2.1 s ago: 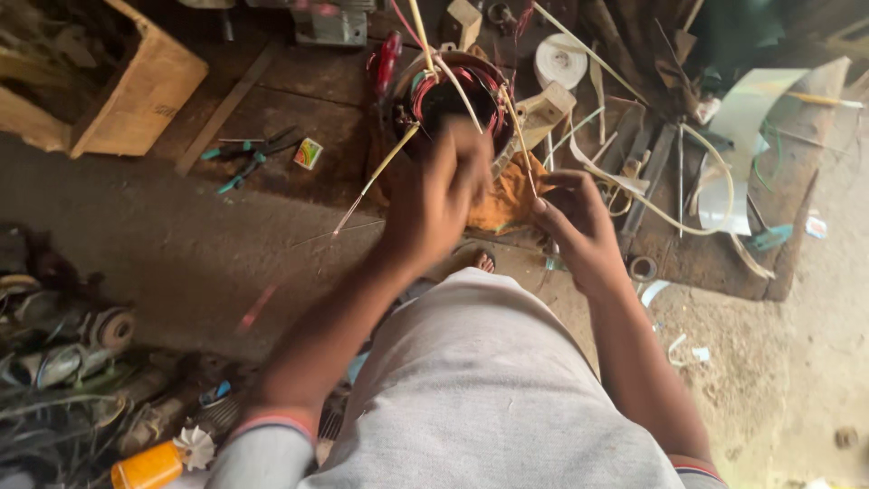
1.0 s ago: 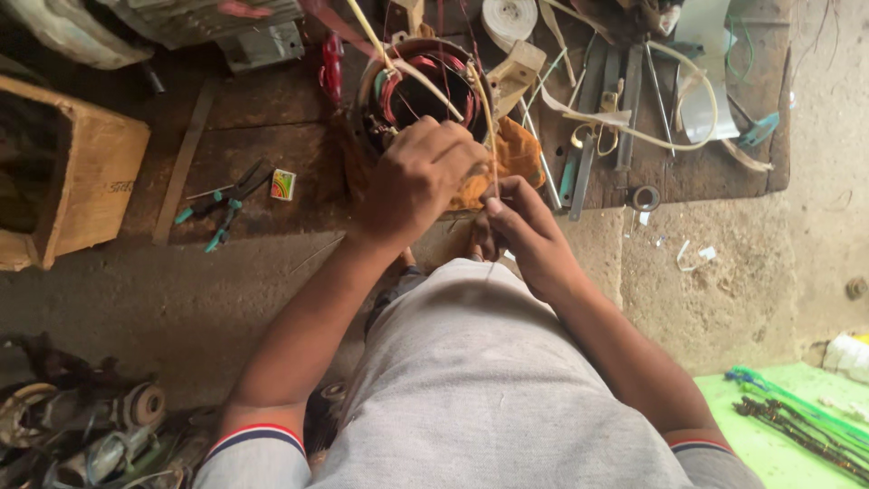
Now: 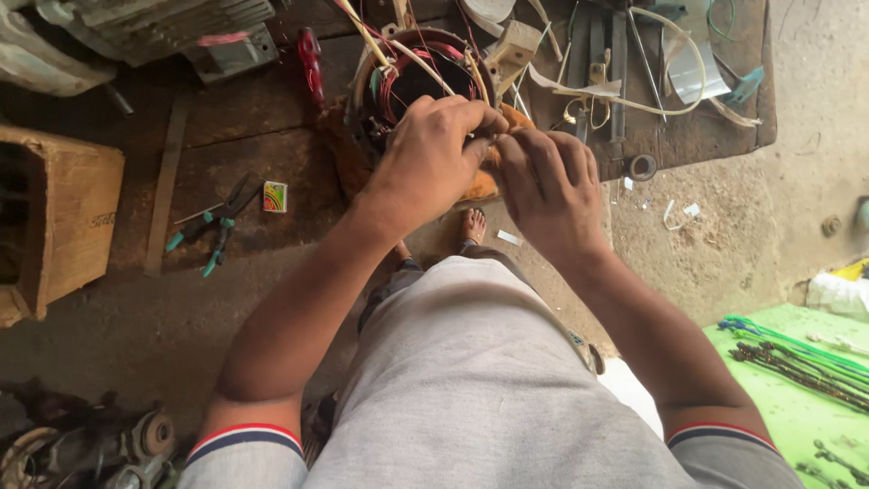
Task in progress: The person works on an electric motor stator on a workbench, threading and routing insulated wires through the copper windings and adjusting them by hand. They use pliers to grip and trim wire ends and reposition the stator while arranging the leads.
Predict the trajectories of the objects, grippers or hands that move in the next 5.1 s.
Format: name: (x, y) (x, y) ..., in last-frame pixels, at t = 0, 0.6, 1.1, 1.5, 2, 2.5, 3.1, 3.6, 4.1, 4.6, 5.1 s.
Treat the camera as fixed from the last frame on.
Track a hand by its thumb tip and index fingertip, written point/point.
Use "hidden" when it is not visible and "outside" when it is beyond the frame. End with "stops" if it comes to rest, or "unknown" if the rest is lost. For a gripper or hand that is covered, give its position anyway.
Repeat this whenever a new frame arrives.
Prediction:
green-handled long-nose pliers: (225, 217) (225, 217) (225, 217) (225, 217) (225, 217) (225, 217) (225, 217) (225, 217) (236, 200) (214, 216) (636, 194)
left hand: (489, 146)/(497, 126) (492, 143)/(498, 123) (491, 144)/(498, 125) (492, 143)/(496, 128) (492, 140)/(494, 127) (491, 140)/(494, 127) (489, 142)/(492, 131) (403, 220)/(404, 202) (237, 195)/(233, 181) (227, 225)/(197, 211) (609, 182)/(583, 141)
right hand: (501, 165)/(508, 138) (507, 171)/(517, 160) (532, 177)/(532, 171) (532, 176)/(522, 182) (526, 182)/(511, 188) (526, 178)/(525, 176) (542, 170)/(542, 172) (546, 220)/(532, 227) (514, 225)/(519, 222) (560, 199)/(558, 187) (642, 219)/(623, 172)

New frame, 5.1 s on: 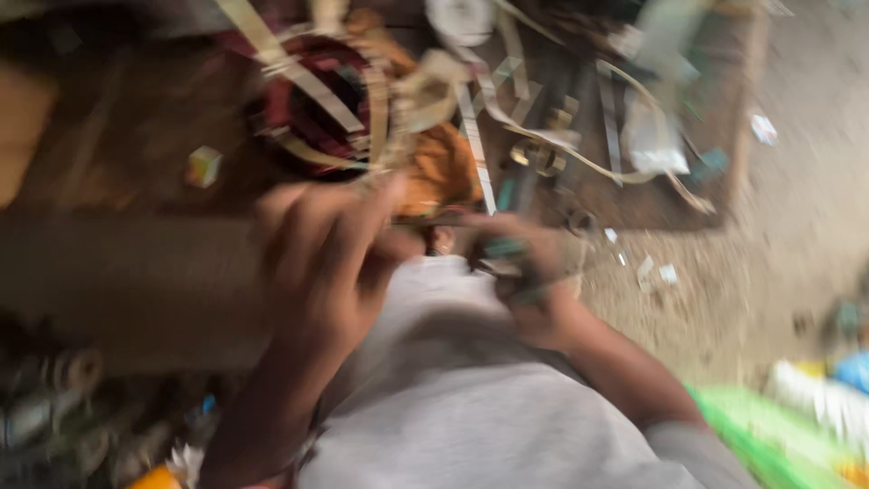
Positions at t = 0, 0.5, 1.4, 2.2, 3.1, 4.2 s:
green-handled long-nose pliers: (505, 255) (502, 198) (407, 192) (406, 186) (465, 223) (411, 261)
left hand: (422, 242)/(392, 195) (386, 211)/(381, 201) (362, 220)/(366, 213) (357, 220)/(365, 215) (288, 207)/(303, 190) (6, 156)/outside
right hand: (482, 285)/(474, 233) (496, 232)/(483, 219) (428, 230)/(405, 180) (419, 219)/(413, 192) (463, 252)/(459, 241) (394, 290)/(400, 276)

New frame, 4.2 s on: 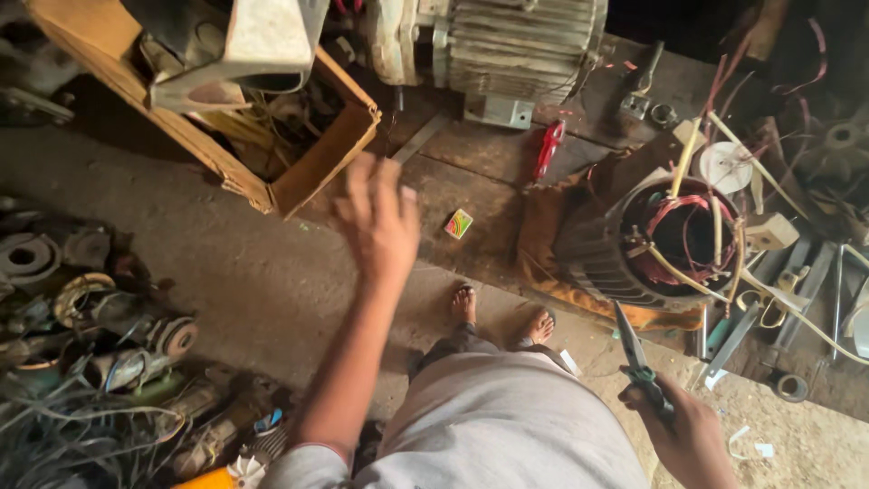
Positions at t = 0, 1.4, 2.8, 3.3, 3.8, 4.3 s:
green-handled long-nose pliers: (639, 371) (436, 217) (517, 13) (533, 254) (559, 256) (612, 305)
red-handled combination pliers: hidden hidden (591, 18) (563, 365) (749, 439) (693, 404)
left hand: (410, 193)/(393, 164) (440, 231)/(450, 202) (570, 57)/(537, 3) (552, 276)/(572, 226) (571, 275)/(570, 261) (613, 316)/(591, 297)
right hand: (634, 397)/(634, 384) (607, 339)/(604, 297) (656, 409)/(669, 370) (597, 433)/(602, 401) outside/(783, 453) (678, 419)/(680, 418)

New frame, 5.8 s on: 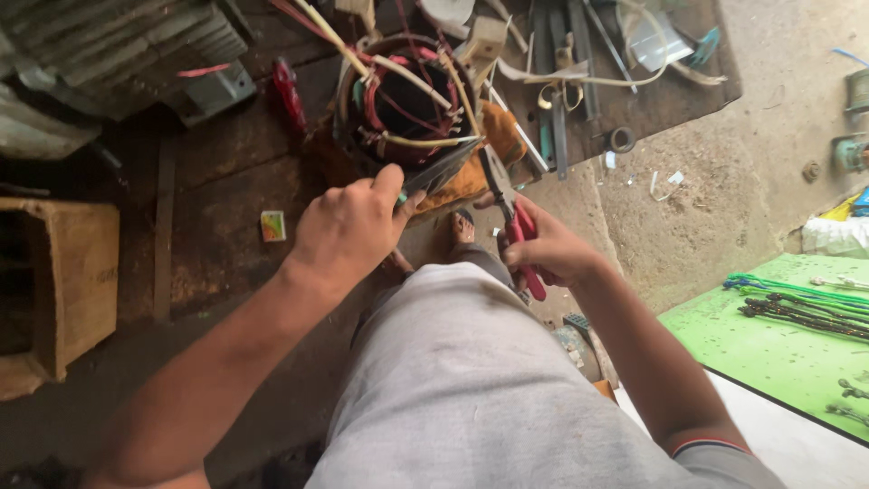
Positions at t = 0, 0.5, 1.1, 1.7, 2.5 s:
green-handled long-nose pliers: (409, 190) (408, 191) (414, 192) (412, 190) (309, 270)
red-handled combination pliers: (513, 220) (516, 216) (520, 203) (509, 199) (566, 96)
yellow-sleeved copper lead wire: (430, 143) (430, 143) (432, 142) (432, 144) (427, 160)
left hand: (418, 197)/(384, 196) (417, 196)/(385, 195) (417, 196)/(386, 195) (416, 199)/(385, 196) (326, 261)/(302, 262)
right hand: (503, 251)/(495, 206) (508, 231)/(501, 211) (501, 223)/(517, 207) (500, 221)/(506, 188) (550, 117)/(551, 64)

